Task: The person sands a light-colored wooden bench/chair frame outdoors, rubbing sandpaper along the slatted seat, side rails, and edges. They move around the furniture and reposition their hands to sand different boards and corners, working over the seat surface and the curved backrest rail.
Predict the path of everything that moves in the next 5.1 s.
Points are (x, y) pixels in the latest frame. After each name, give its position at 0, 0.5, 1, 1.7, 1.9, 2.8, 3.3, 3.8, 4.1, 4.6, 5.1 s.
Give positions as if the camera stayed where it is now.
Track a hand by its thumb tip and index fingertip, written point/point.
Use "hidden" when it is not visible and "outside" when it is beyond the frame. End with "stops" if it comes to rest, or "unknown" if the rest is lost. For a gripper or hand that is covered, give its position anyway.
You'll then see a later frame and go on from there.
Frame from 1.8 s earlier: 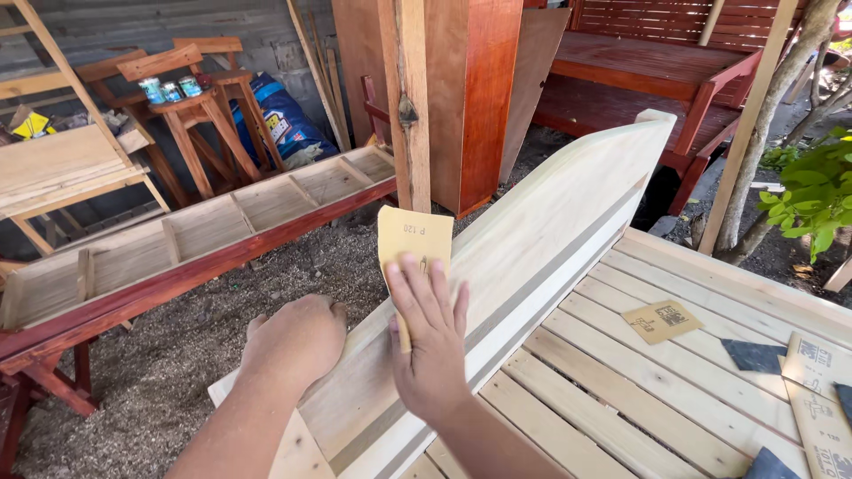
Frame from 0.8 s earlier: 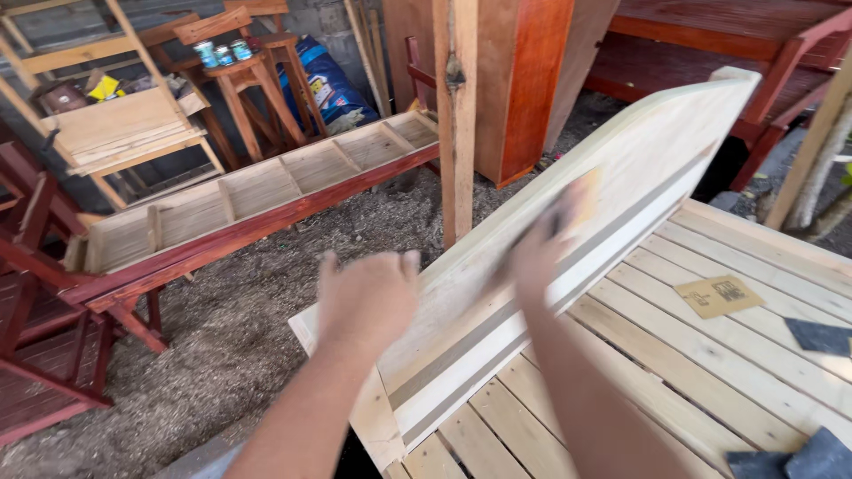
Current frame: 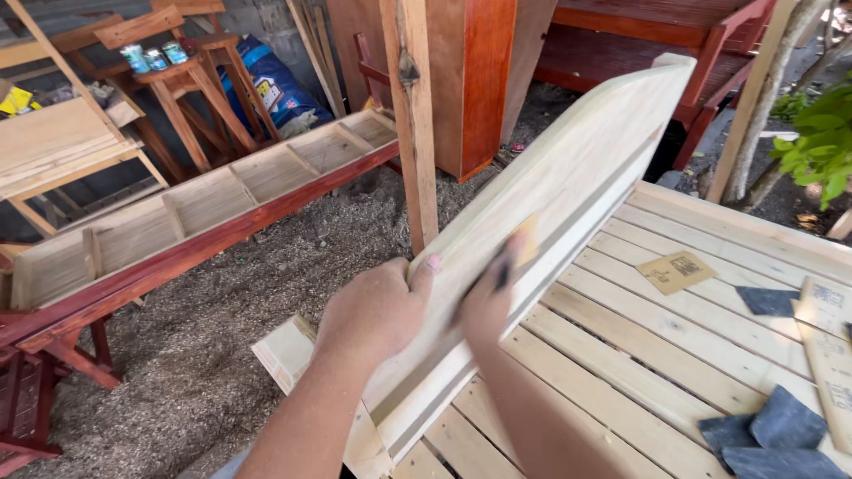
folded sandpaper, tan back and dark grit: (519, 250) (517, 265) (534, 254) (507, 286) (500, 291) (487, 309) (559, 224) (380, 386) (509, 266) (553, 232) (409, 361)
left hand: (428, 258)/(410, 289) (429, 255)/(412, 286) (425, 256)/(409, 293) (424, 258)/(405, 297) (425, 259)/(405, 300) (423, 262)/(403, 300) (428, 259)/(408, 295) (418, 263)/(400, 305) (419, 261)/(397, 285) (427, 254)/(412, 283) (434, 246)/(418, 263)
right hand: (498, 263)/(508, 248) (502, 266)/(508, 249) (508, 265)/(495, 266) (518, 274)/(507, 268) (515, 274)/(507, 273) (512, 276)/(492, 275) (597, 194)/(553, 191) (425, 345)/(373, 345) (559, 224)/(507, 231) (590, 196)/(543, 196) (440, 325)/(390, 318)

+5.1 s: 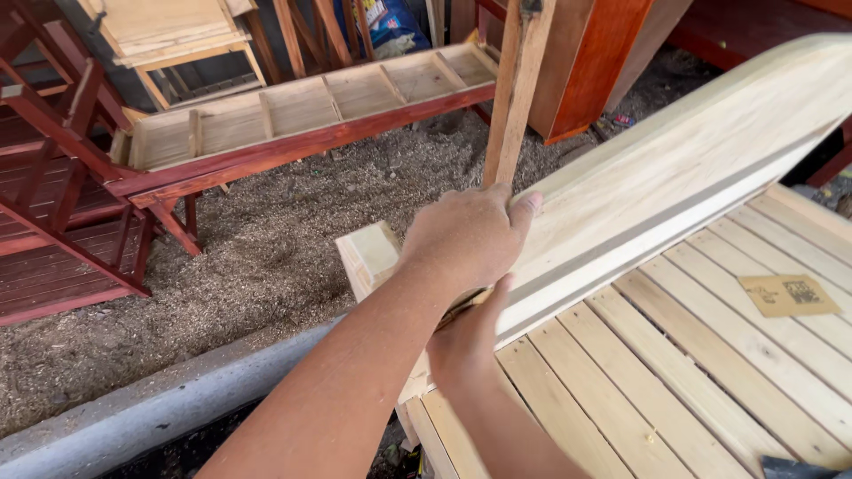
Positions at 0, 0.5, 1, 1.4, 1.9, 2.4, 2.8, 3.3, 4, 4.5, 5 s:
folded sandpaper, tan back and dark grit: (463, 307) (563, 260) (547, 248) (518, 253) (551, 222) (528, 216) (504, 225) (481, 212) (606, 124) (775, 63) (549, 188)
left hand: (529, 199)/(502, 214) (433, 179)/(419, 176) (430, 188)/(425, 213) (431, 188)/(424, 215) (432, 192)/(424, 223) (432, 188)/(426, 217) (426, 184)/(425, 210) (402, 175)/(404, 199) (501, 195)/(468, 229) (508, 201)/(478, 230) (492, 198)/(462, 232)
right hand: (504, 282)/(453, 262) (584, 245)/(576, 237) (497, 264)/(535, 240) (480, 269)/(520, 239) (484, 261)/(517, 228) (455, 283)/(482, 247) (445, 288)/(455, 244) (450, 256)/(439, 219) (586, 167)/(575, 138) (760, 52)/(751, 50) (518, 240)/(525, 197)

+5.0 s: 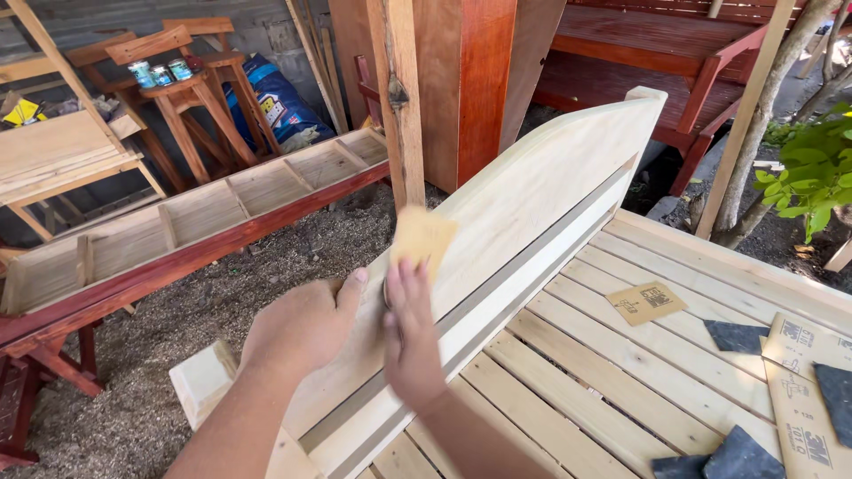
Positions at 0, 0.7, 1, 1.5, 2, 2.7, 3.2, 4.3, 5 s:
folded sandpaper, tan back and dark grit: (418, 250) (457, 280) (566, 187) (545, 219) (494, 279) (407, 331) (385, 332) (351, 370) (422, 285)
left hand: (358, 273)/(346, 309) (366, 276)/(366, 311) (368, 276)/(362, 319) (367, 275)/(354, 328) (360, 282)/(355, 320) (357, 278)/(354, 317) (273, 294)/(282, 320) (280, 286)/(295, 307) (278, 288)/(291, 310)
right hand: (403, 304)/(398, 262) (434, 311)/(449, 274) (542, 198)/(551, 182) (525, 228)/(537, 211) (471, 297)/(489, 270) (383, 357)/(403, 319) (355, 357)/(385, 305) (330, 381)/(357, 335) (390, 313)/(422, 270)

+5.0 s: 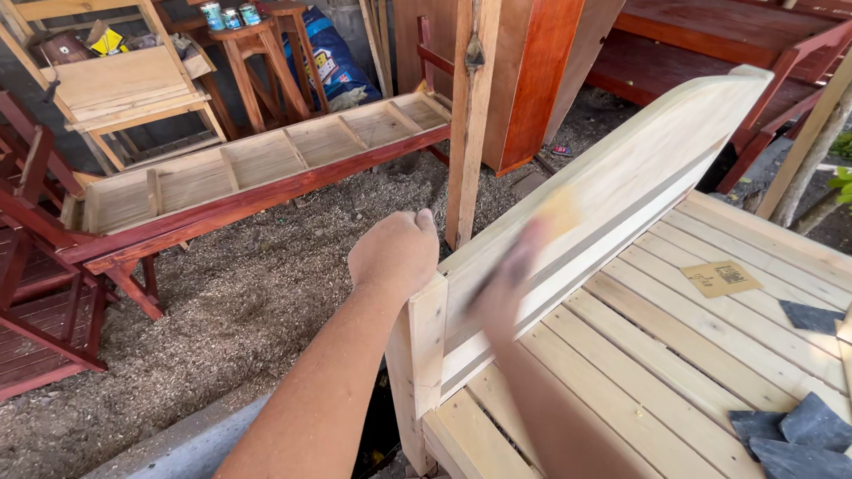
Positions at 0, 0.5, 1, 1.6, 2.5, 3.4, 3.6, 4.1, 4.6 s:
folded sandpaper, tan back and dark grit: (547, 224) (478, 313) (466, 323) (498, 336) (522, 320) (494, 330) (443, 318) (539, 243) (495, 255)
right hand: (519, 245)/(542, 212) (453, 319)/(481, 287) (438, 360)/(450, 323) (471, 345)/(499, 330) (505, 321)/(512, 315) (476, 333)/(462, 316) (409, 331)/(436, 296) (503, 260)/(546, 226) (454, 303)/(476, 262)

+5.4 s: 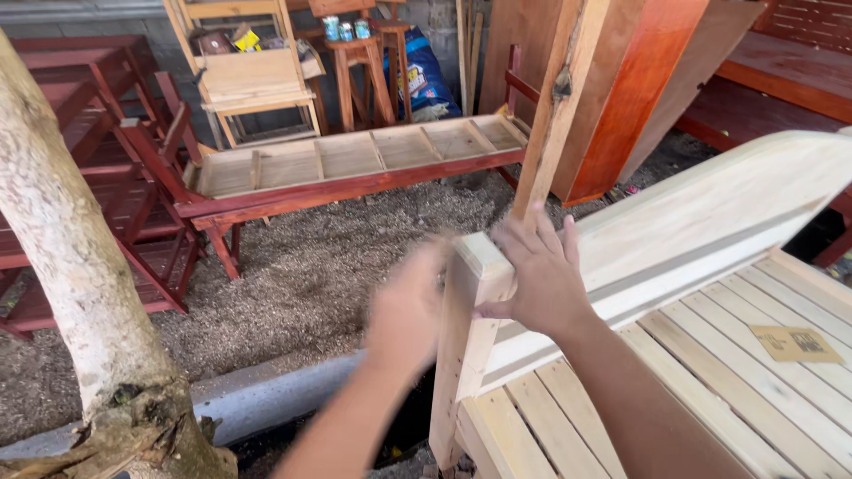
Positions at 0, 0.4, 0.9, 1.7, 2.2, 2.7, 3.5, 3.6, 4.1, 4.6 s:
folded sandpaper, tan back and dark grit: (496, 246) (461, 233) (443, 253) (459, 239) (458, 250) (449, 260) (458, 240) (452, 247) (421, 281) (447, 237)
left hand: (450, 290)/(448, 250) (461, 261)/(457, 231) (439, 266)/(434, 238) (464, 282)/(474, 253) (475, 295)/(491, 261) (467, 295)/(477, 262) (474, 245)/(466, 246) (473, 240)/(461, 245) (484, 263)/(474, 251) (455, 228)/(451, 237)
right hand: (482, 318)/(504, 234) (479, 320)/(498, 264) (469, 321)/(488, 265) (480, 312)/(506, 254) (479, 305)/(504, 250) (478, 310)/(505, 253) (477, 313)/(502, 253) (477, 313)/(502, 255) (486, 284)/(498, 248) (479, 312)/(503, 250)

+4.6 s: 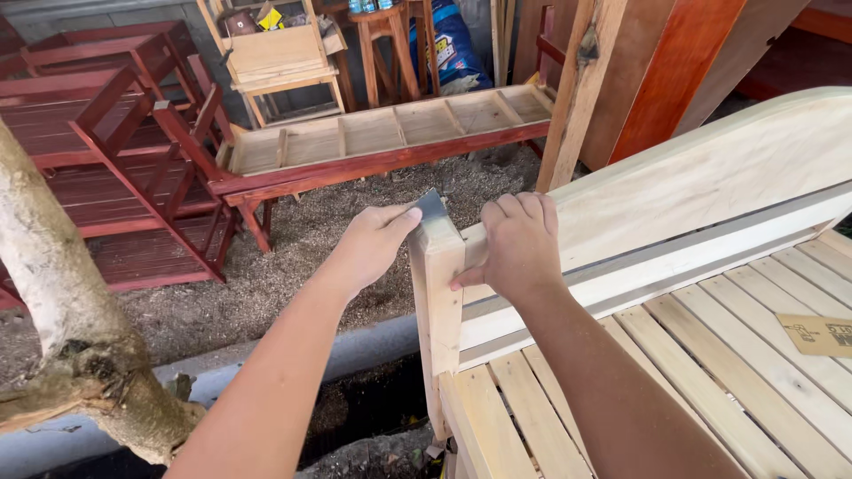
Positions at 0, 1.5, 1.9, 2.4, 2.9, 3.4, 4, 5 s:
folded sandpaper, tan back and dark grit: (427, 210) (444, 235) (442, 315) (417, 308) (399, 358) (411, 370) (406, 373) (376, 376)
left hand: (433, 201)/(434, 211) (443, 290)/(448, 260) (442, 335)/(443, 305) (437, 337)/(460, 308) (424, 391)/(449, 361) (433, 401)/(451, 370) (434, 405)/(451, 375) (399, 414)/(418, 387)
right hand: (458, 288)/(485, 225) (474, 418)/(505, 370) (482, 424)/(520, 377) (475, 421)/(516, 377) (452, 453)/(500, 401) (449, 463)/(495, 410) (448, 462)/(490, 411) (451, 460)/(487, 411)

